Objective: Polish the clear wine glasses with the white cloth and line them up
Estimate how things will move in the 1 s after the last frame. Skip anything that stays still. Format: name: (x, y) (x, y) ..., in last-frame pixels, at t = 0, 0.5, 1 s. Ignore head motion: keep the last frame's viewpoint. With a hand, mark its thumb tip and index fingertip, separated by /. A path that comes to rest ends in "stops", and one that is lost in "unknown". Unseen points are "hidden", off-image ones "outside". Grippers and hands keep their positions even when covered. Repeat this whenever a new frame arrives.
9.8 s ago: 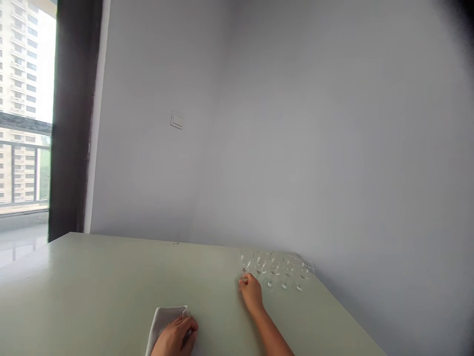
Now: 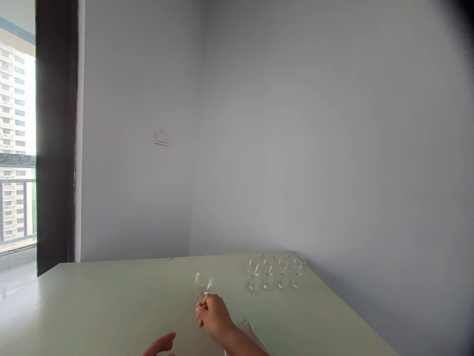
clear wine glass: (204, 289) (165, 304) (114, 325)
right hand: (202, 308)/(197, 314) (229, 316)/(225, 306) (246, 282)/(245, 282)

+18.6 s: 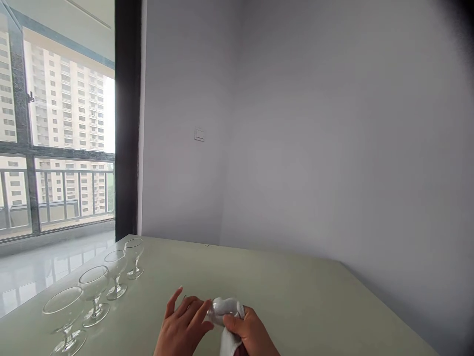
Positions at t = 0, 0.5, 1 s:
white cloth: (230, 324) (237, 317) (240, 316)
left hand: (206, 320)/(212, 304) (214, 329)/(214, 305) (218, 334)/(217, 308)
right hand: (222, 315)/(219, 314) (231, 319)/(227, 309) (232, 321)/(226, 314)

